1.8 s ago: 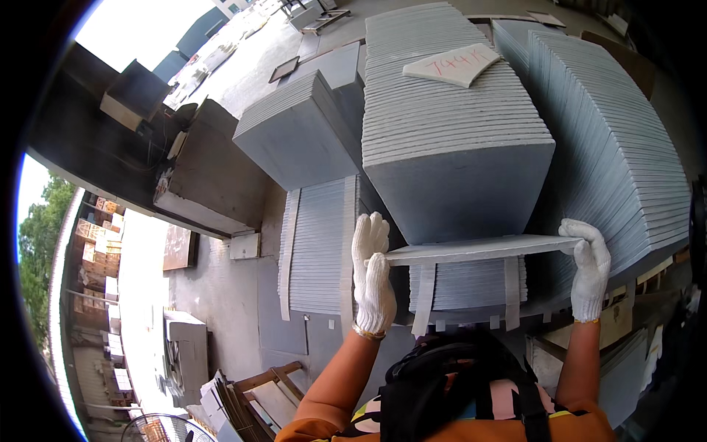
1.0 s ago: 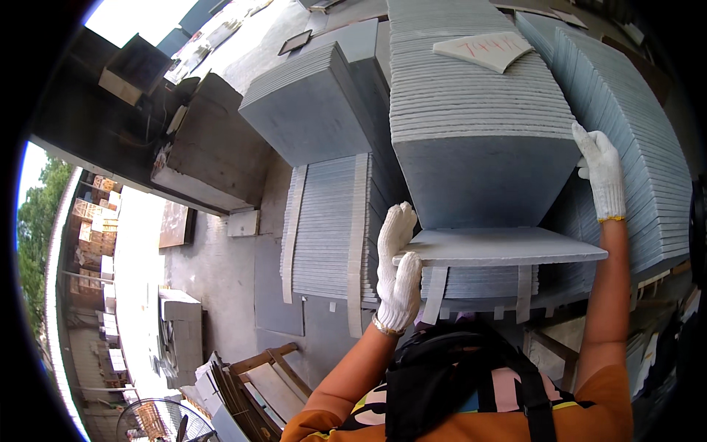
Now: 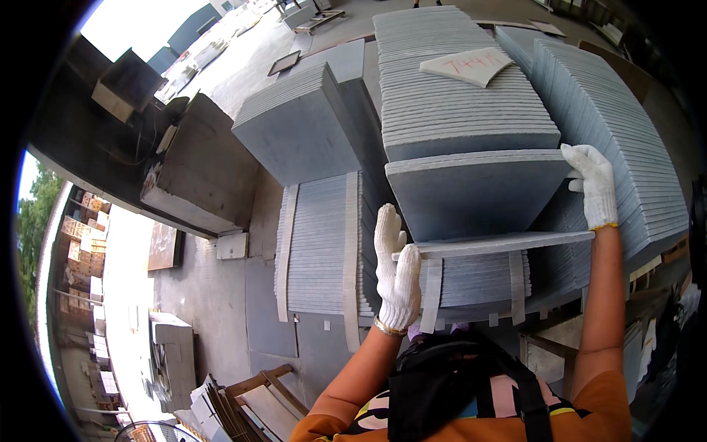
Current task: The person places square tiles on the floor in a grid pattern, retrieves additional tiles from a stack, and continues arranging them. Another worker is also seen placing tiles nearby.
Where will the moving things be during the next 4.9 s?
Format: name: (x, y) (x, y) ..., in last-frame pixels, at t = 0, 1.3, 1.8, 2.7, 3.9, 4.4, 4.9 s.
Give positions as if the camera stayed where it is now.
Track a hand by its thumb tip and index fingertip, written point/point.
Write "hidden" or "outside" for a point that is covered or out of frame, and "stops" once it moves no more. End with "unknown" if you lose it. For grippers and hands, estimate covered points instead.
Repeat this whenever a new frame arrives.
stack of grey square tiles: (495, 243) (490, 221) (493, 253) (493, 239) (488, 223) (485, 207) (482, 213)
left hand: (412, 245)/(381, 210) (411, 236)/(378, 203) (410, 274)/(390, 240) (407, 249)/(383, 217) (407, 228)/(381, 198) (408, 213)/(377, 184) (405, 224)/(374, 194)
right hand: (566, 146)/(565, 156) (576, 170)/(576, 179) (570, 146)/(566, 158) (595, 191)/(578, 193) (560, 134)/(557, 150) (572, 151)/(568, 164) (574, 158)/(573, 170)

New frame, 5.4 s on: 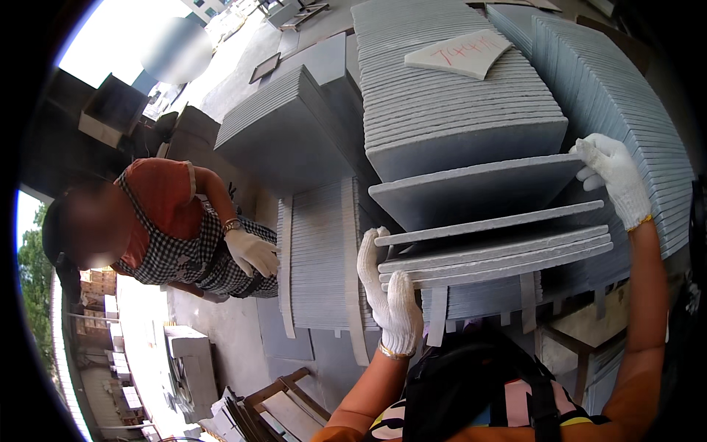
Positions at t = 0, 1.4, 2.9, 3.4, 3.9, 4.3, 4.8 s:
stack of grey square tiles: (495, 245) (492, 227) (490, 233) (492, 220) (475, 247) (461, 339) (442, 395)
left hand: (395, 274)/(368, 235) (400, 250)/(363, 211) (365, 253)/(365, 212) (378, 236)/(391, 220) (356, 241)/(369, 226) (358, 315)/(379, 313) (356, 414)/(374, 396)
right hand: (579, 139)/(575, 158) (604, 151)/(584, 155) (584, 243)/(580, 172) (560, 241)/(558, 205) (550, 292)/(568, 240) (533, 321)/(535, 300) (486, 363)/(488, 334)

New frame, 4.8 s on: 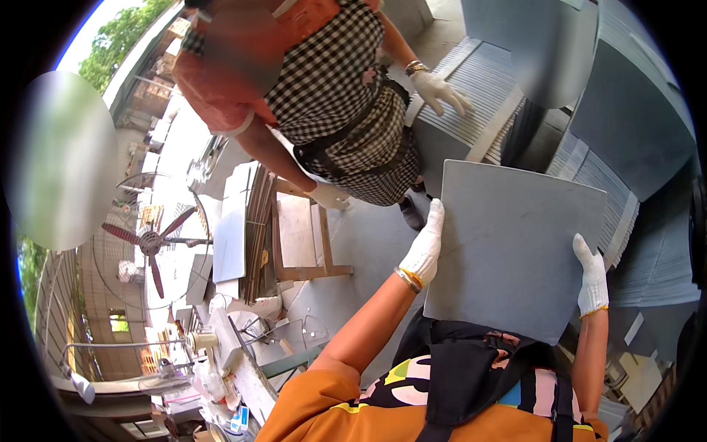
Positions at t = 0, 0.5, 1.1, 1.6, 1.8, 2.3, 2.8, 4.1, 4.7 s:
stack of grey square tiles: (514, 250) (395, 281) (288, 268) (266, 202) (269, 170) (292, 111) (325, 77) outside outside
left hand: (436, 199)/(440, 215) (321, 281)/(346, 280) (248, 301)/(269, 293) (231, 233)/(251, 230) (233, 195)/(253, 192) (252, 120)/(271, 124) (291, 68)/(307, 77) outside outside
right hand: (578, 237)/(575, 235) (431, 244)/(441, 236) (291, 229)/(310, 222) (272, 166)/(283, 167) (277, 139)/(292, 140) (308, 88)/(323, 90) (347, 61)/(366, 69) outside outside

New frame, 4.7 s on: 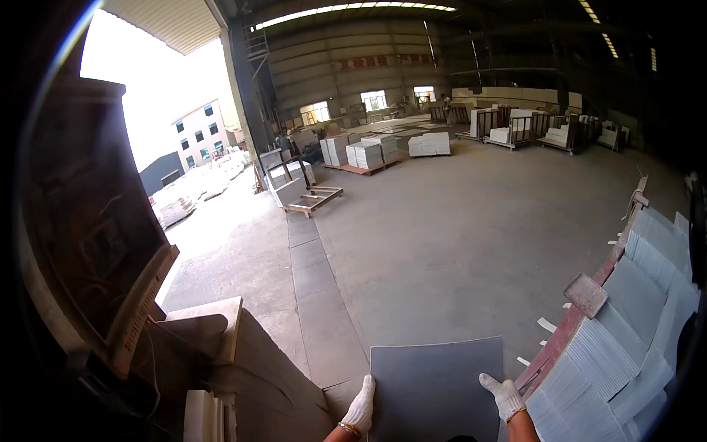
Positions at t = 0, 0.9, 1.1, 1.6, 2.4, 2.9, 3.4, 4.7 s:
stack of grey square tiles: (436, 392) (438, 249) (445, 231) (428, 198) (452, 163) (460, 154) (467, 144) (472, 130)
left hand: (367, 376)/(376, 385) (400, 233)/(406, 249) (412, 215)/(419, 229) (402, 191)/(405, 201) (433, 158)/(436, 168) (446, 147)/(446, 158) (453, 140)/(455, 148) (462, 127)/(463, 133)
right hand: (483, 378)/(486, 382) (459, 243)/(464, 259) (463, 229)/(469, 242) (444, 188)/(447, 197) (464, 155)/(467, 163) (473, 150)/(476, 157) (476, 138)/(480, 144) (479, 126)/(481, 130)

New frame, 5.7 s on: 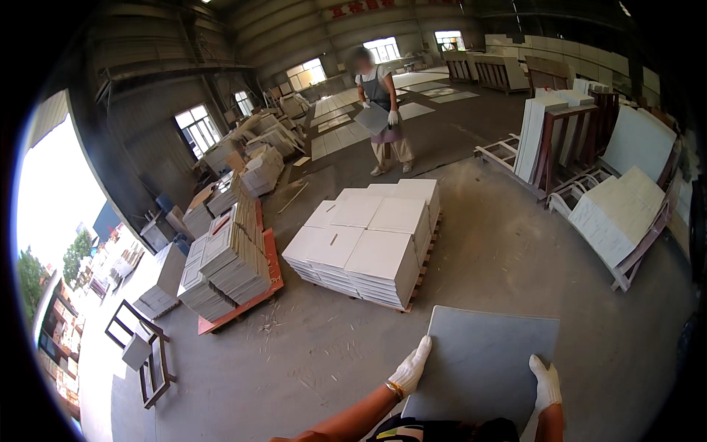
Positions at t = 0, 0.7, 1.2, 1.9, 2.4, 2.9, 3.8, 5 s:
stack of grey square tiles: (484, 368) (517, 208) (491, 153) (467, 119) (451, 105) (437, 99) (427, 89) (418, 89)
left hand: (424, 339)/(424, 348) (475, 194)/(476, 214) (460, 145)/(460, 163) (443, 116)/(448, 126) (431, 104)/(433, 114) (420, 98)/(423, 105) (414, 87)/(416, 94) (407, 90)/(410, 94)
right hand: (535, 358)/(538, 351) (547, 194)/(547, 204) (512, 141)/(514, 150) (478, 110)/(481, 117) (461, 96)/(463, 101) (445, 92)/(447, 97) (434, 85)/(436, 90) (422, 85)/(425, 89)

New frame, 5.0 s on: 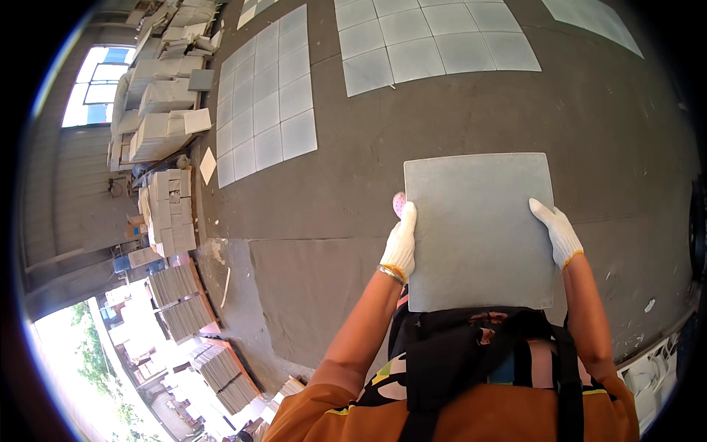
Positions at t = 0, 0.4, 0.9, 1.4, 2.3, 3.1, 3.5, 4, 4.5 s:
stack of grey square tiles: (479, 232) (442, 176) (461, 163) (470, 172) (470, 176) (469, 176) (469, 175) (469, 156) (469, 134)
left hand: (409, 205)/(423, 213) (389, 157)/(399, 174) (425, 160)/(432, 171) (438, 170)/(440, 181) (450, 198)/(446, 206) (452, 202)/(444, 209) (450, 205)/(444, 210) (449, 183)/(448, 188) (437, 175)/(437, 174)
right hand: (532, 201)/(533, 207) (483, 155)/(485, 166) (484, 147)/(488, 157) (490, 160)/(495, 170) (495, 196)/(508, 194) (495, 200)/(505, 197) (498, 196)/(503, 195) (498, 177)/(498, 187) (498, 173)/(495, 181)

